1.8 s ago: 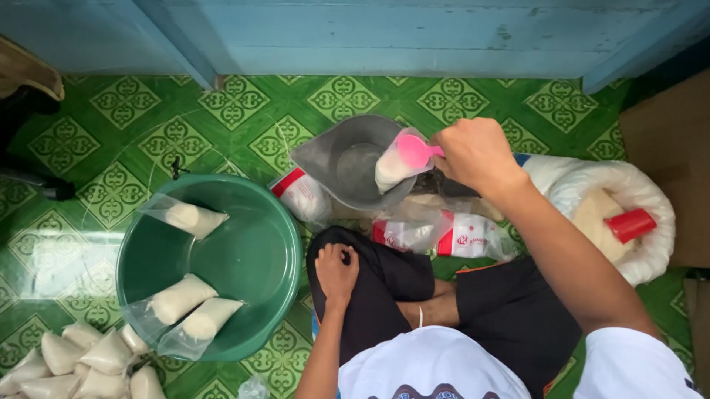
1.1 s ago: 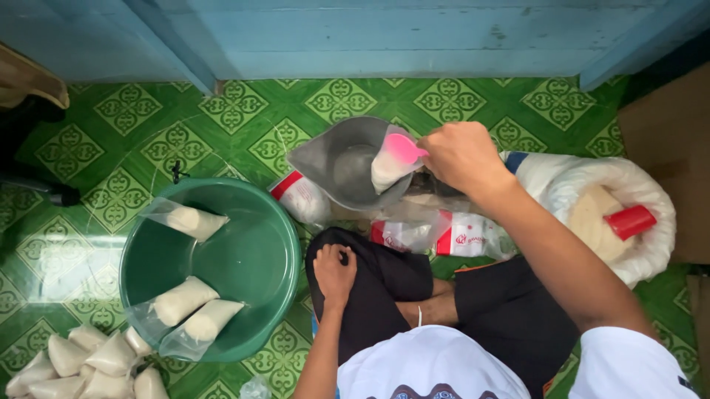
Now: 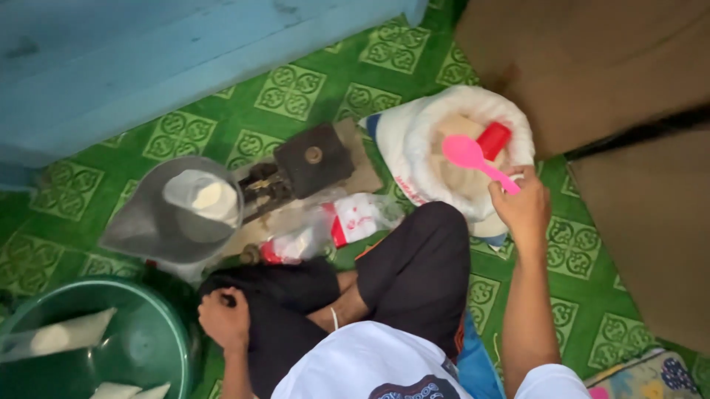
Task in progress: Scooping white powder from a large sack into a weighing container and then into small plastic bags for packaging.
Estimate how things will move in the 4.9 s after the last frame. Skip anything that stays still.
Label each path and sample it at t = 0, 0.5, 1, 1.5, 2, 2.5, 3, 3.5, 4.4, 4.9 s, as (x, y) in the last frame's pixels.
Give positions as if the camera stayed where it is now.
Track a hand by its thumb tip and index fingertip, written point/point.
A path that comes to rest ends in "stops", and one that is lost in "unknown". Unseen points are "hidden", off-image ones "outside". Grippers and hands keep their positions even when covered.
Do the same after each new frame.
pink plastic spoon: (478, 162) (468, 179) (460, 169) (468, 170) (472, 174) (473, 174) (471, 172) (477, 166) (325, 163) (224, 173)
right hand: (498, 186)/(507, 176) (465, 187)/(477, 184) (449, 172)/(458, 183) (479, 193)/(473, 195) (479, 199)/(476, 193) (478, 197)/(477, 191) (484, 197)/(477, 211) (494, 194)/(487, 191) (358, 165)/(364, 160) (248, 166)/(248, 156)

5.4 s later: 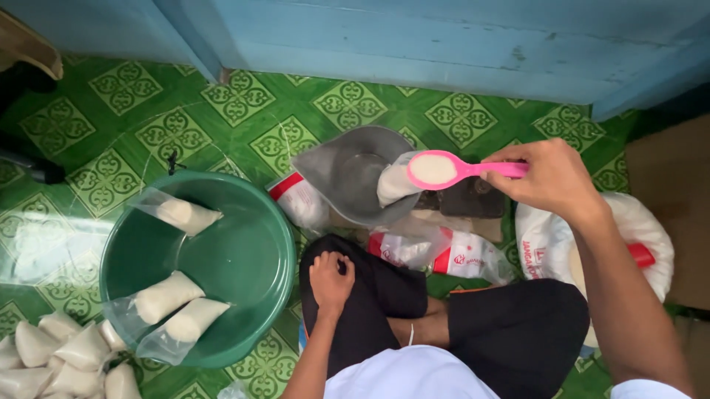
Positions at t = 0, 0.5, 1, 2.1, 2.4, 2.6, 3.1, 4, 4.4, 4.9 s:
pink plastic spoon: (459, 170) (439, 171) (433, 170) (444, 171) (444, 171) (444, 170) (441, 172) (437, 168) (424, 175) (428, 165)
right hand: (488, 173)/(486, 166) (464, 177)/(463, 166) (455, 175)/(456, 165) (464, 177)/(468, 166) (465, 176)/(468, 165) (464, 174)/(467, 164) (459, 175)/(461, 163) (458, 178)/(463, 168) (446, 185)/(461, 179) (449, 177)/(463, 173)

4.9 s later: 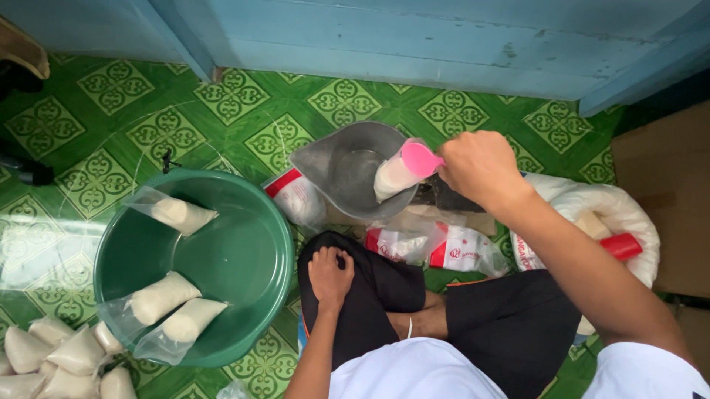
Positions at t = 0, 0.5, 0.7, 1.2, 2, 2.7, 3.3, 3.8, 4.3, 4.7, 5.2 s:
pink plastic spoon: (423, 160) (427, 166) (450, 162) (591, 199) (582, 263) (590, 254) (601, 260) (603, 261) (595, 261) (608, 259) (571, 222)
right hand: (444, 171)/(457, 167) (448, 173)/(450, 162) (472, 168)/(476, 157) (617, 227)/(612, 226) (589, 282)/(580, 283) (593, 281)/(586, 279) (597, 288)/(595, 280) (597, 289)/(594, 282) (595, 293)/(581, 297) (618, 294)/(608, 286) (600, 250)/(604, 245)

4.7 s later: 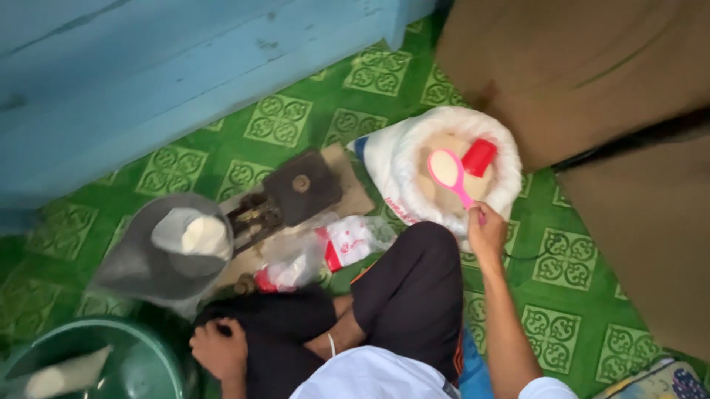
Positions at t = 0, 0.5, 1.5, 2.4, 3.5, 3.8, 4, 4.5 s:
pink plastic spoon: (455, 182) (351, 198) (176, 226) (177, 230) (187, 223) stops
right hand: (476, 210)/(469, 206) (382, 211)/(388, 203) (190, 221)/(196, 210) (190, 226)/(193, 212) (200, 223)/(202, 203) stops

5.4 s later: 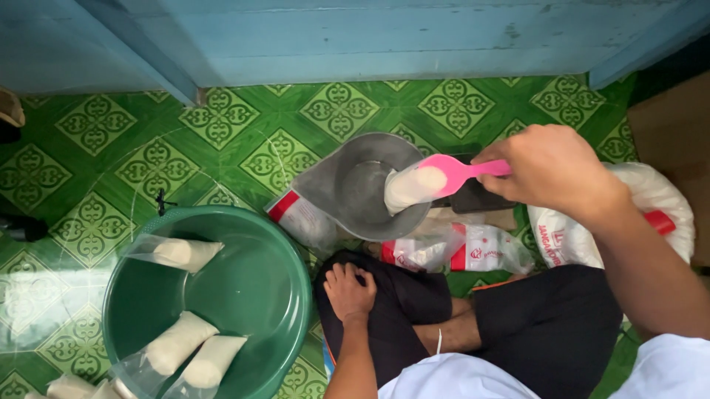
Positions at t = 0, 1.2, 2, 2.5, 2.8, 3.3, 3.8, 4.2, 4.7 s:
pink plastic spoon: (458, 173) (441, 176) (584, 173) (653, 257) (645, 266) (614, 245) (618, 244) (624, 221) (631, 232)
right hand: (483, 181)/(480, 161) (462, 186)/(473, 180) (632, 197)/(622, 171) (664, 279)/(665, 274) (644, 289)/(647, 282) (612, 250)/(606, 251) (625, 280)/(612, 271) (622, 248)/(619, 244) (650, 260)/(633, 257)

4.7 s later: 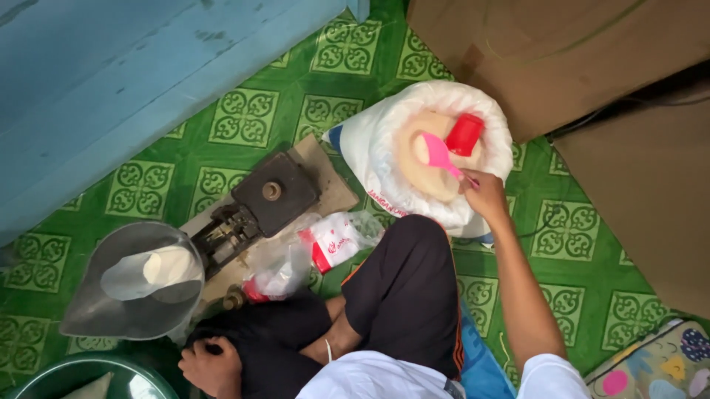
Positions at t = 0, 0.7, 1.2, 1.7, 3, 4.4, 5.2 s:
pink plastic spoon: (439, 156) (453, 174) (444, 176) (438, 170) (449, 173) (175, 257) (117, 280)
right hand: (464, 176)/(454, 178) (467, 204)/(464, 190) (447, 194)/(450, 197) (436, 171)/(439, 184) (466, 201)/(454, 204) (194, 252)/(202, 242) (118, 273)/(142, 259)

